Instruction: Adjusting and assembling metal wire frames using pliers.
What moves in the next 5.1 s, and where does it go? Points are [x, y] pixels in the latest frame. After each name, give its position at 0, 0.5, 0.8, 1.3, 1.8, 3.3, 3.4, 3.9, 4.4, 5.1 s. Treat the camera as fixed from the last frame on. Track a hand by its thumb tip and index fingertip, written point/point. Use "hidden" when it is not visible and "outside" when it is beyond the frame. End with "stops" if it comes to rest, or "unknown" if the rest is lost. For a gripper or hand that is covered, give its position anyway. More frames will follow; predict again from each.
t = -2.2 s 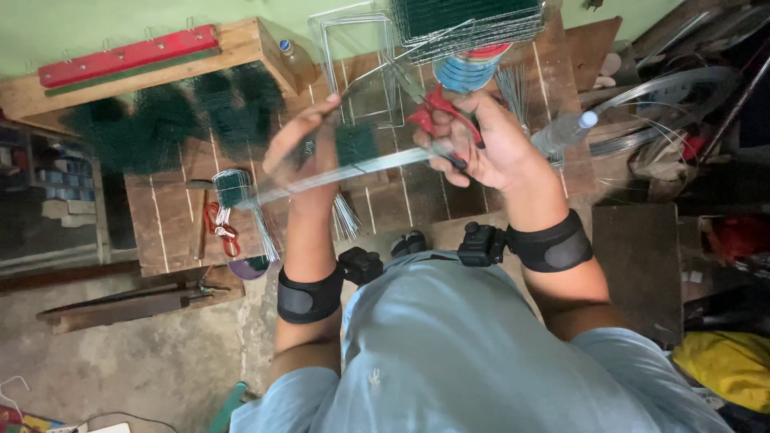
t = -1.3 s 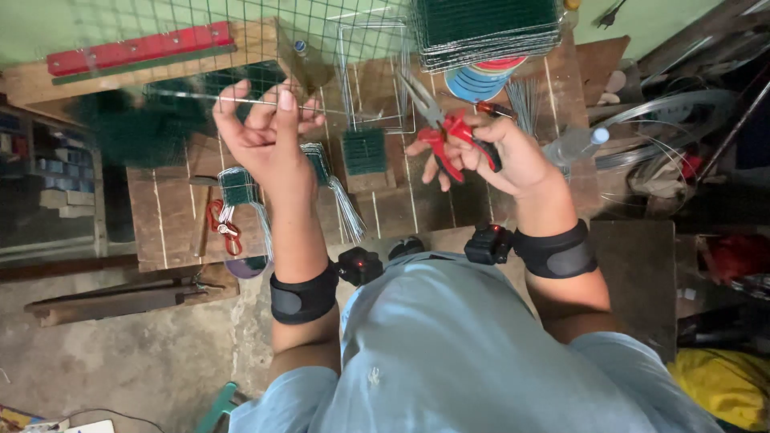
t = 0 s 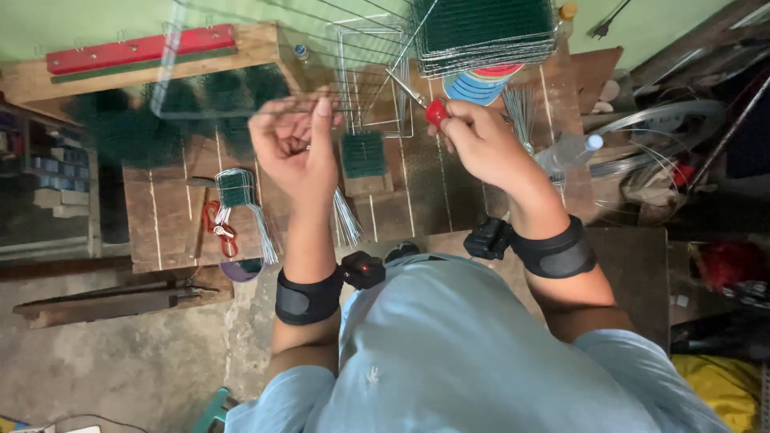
red-handled needle-nose pliers: [433, 111] [441, 125] [460, 103] [502, 55] [551, 57] [478, 113] [477, 113] [468, 112] stops
wire frame with green mesh panel: [286, 54] [311, 49] [258, 37] [323, 37] [392, 48] [373, 47] [372, 46] [391, 45] [356, 37] [340, 25]
left hand: [322, 105]/[289, 103] [290, 94]/[269, 85] [285, 92]/[248, 84] [369, 106]/[321, 83] [301, 100]/[292, 79] [322, 101]/[298, 112] [321, 104]/[298, 114] [330, 100]/[307, 111] [303, 94]/[289, 92] [308, 99]/[286, 106]
right hand: [446, 122]/[433, 132] [458, 137]/[436, 138] [478, 123]/[446, 106] [458, 89]/[491, 87] [505, 87]/[538, 89] [506, 108]/[455, 118] [506, 108]/[459, 116] [494, 101]/[461, 116] [489, 110]/[445, 125] [496, 105]/[442, 121]

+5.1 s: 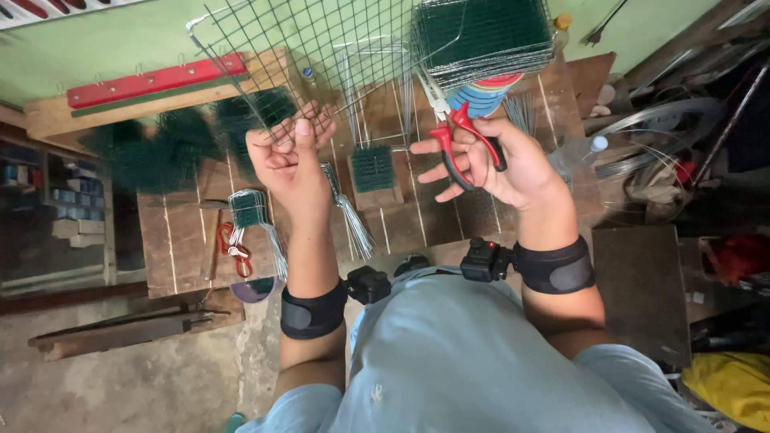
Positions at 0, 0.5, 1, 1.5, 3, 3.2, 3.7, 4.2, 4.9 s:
red-handled needle-nose pliers: [451, 125] [453, 121] [457, 129] [465, 139] [439, 120] [440, 118] [442, 120] [450, 120] [450, 149]
wire frame with green mesh panel: [327, 51] [339, 51] [334, 34] [349, 29] [362, 56] [367, 55] [315, 31] [330, 28] [300, 40]
left hand: [301, 122]/[280, 130] [308, 129]/[285, 138] [287, 117]/[277, 119] [283, 110]/[273, 109] [311, 150]/[293, 161] [311, 150]/[290, 159] [272, 128]/[254, 125] [288, 128]/[285, 122] [280, 134]/[266, 121]
right hand: [483, 118]/[432, 136] [483, 114]/[434, 128] [483, 118]/[447, 136] [495, 127]/[459, 134] [453, 119]/[430, 119] [454, 118]/[430, 126] [451, 134]/[445, 146] [454, 141]/[449, 144] [477, 152]/[440, 148]

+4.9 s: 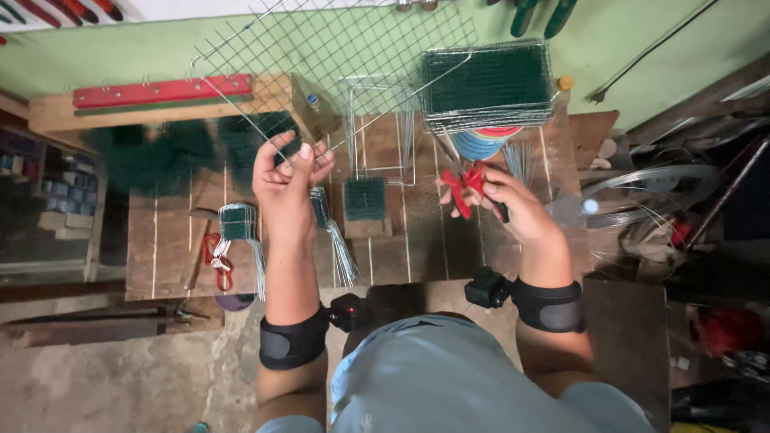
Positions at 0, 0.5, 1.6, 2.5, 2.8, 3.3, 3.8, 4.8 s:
red-handled needle-nose pliers: [462, 179] [442, 173] [418, 165] [426, 173] [424, 177] [415, 168] [424, 168] [420, 157]
wire frame with green mesh panel: [334, 66] [334, 74] [358, 86] [341, 74] [337, 77] [344, 88] [407, 107] [338, 82]
left hand: [305, 149]/[292, 136] [310, 155]/[297, 144] [321, 163]/[311, 152] [305, 155]/[295, 141] [300, 160]/[294, 144] [310, 161]/[302, 147] [328, 169]/[327, 155] [304, 160]/[302, 142]
right hand: [487, 184]/[453, 177] [468, 169]/[429, 169] [443, 160]/[411, 177] [450, 168]/[419, 188] [450, 174]/[416, 186] [433, 169]/[406, 174] [440, 166]/[414, 177] [428, 173]/[424, 178]

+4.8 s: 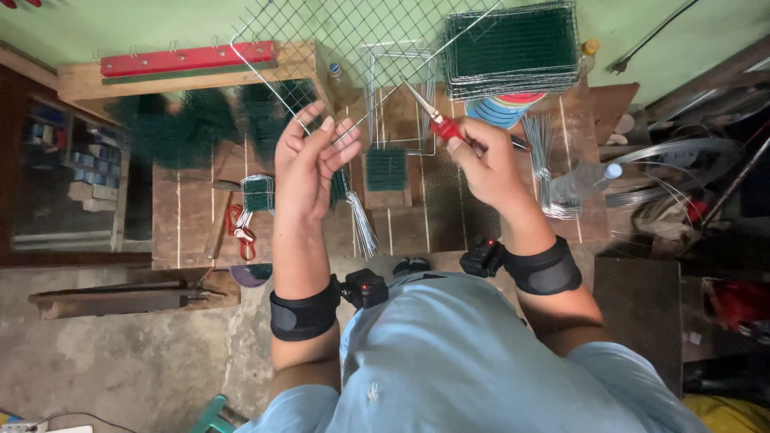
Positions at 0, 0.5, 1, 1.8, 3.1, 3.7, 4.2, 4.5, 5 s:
red-handled needle-nose pliers: [443, 124] [458, 128] [460, 130] [444, 154] [447, 149] [444, 150] [439, 153] [442, 163] [444, 140]
wire frame with green mesh panel: [361, 42] [376, 59] [334, 53] [360, 49] [396, 57] [419, 72] [361, 65] [382, 68] [379, 51]
left hand: [325, 124]/[322, 107] [304, 117]/[290, 94] [312, 117]/[286, 98] [337, 119]/[308, 102] [366, 122]/[345, 106] [378, 132]/[363, 125] [345, 124]/[312, 106] [343, 122]/[326, 99] [352, 116]/[328, 99]
right hand: [450, 141]/[446, 146] [465, 143]/[474, 149] [476, 139]/[456, 139] [471, 153]/[450, 171] [467, 148]/[444, 158] [467, 142]/[442, 156] [463, 147]/[441, 167] [469, 158]/[467, 180] [460, 145]/[445, 156]

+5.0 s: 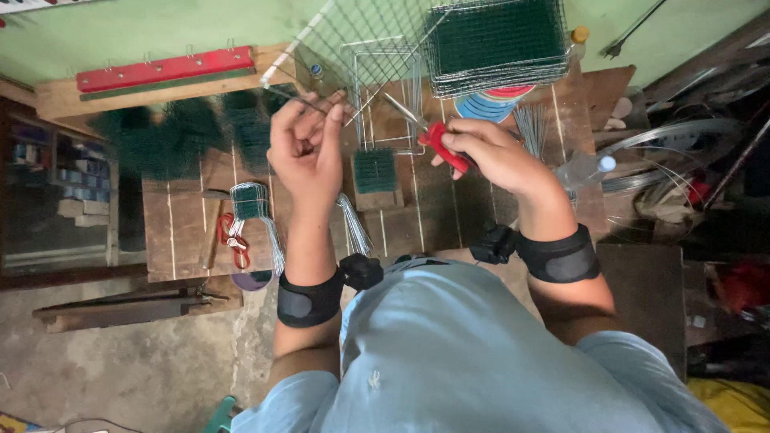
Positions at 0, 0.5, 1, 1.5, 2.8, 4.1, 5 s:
wire frame with green mesh panel: [359, 46] [409, 55] [339, 39] [339, 51] [345, 70] [367, 73] [386, 83]
left hand: [336, 114]/[311, 97] [358, 114]/[348, 106] [327, 100]/[298, 80] [324, 108]/[297, 90] [327, 128]/[292, 100] [336, 132]/[306, 89] [339, 146]/[338, 120]

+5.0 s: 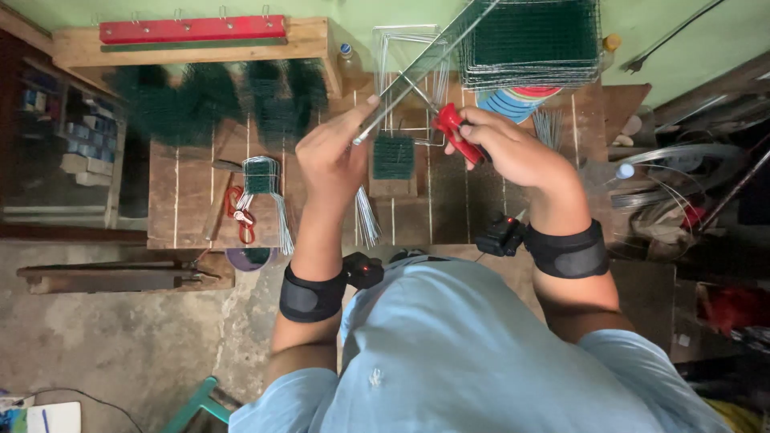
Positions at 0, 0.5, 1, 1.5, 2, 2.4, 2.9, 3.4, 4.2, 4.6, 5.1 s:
red-handled needle-nose pliers: [445, 119] [449, 125] [465, 135] [464, 143] [474, 147] [483, 146] [486, 127] [518, 95] [511, 95] [537, 89] [520, 127]
wire frame with green mesh panel: [423, 66] [395, 56] [353, 48] [402, 58] [460, 73] [472, 76] [492, 84] [451, 124] [444, 166] [434, 122] [426, 126]
left hand: [365, 128]/[370, 100] [359, 115]/[354, 117] [343, 103]/[321, 74] [367, 115]/[352, 81] [387, 126]/[360, 74] [407, 165]/[402, 91] [399, 125]/[394, 128] [372, 101]/[377, 90] [382, 115]/[360, 77] [395, 115]/[398, 102] [382, 108]/[390, 101]
right hand: [468, 129]/[447, 134] [473, 136]/[453, 142] [490, 131]/[458, 136] [487, 136]/[465, 152] [490, 144]/[471, 160] [504, 138]/[484, 158] [506, 112]/[480, 144] [511, 103]/[512, 113] [489, 127]/[492, 105] [523, 103]/[519, 96] [550, 130]/[531, 141]

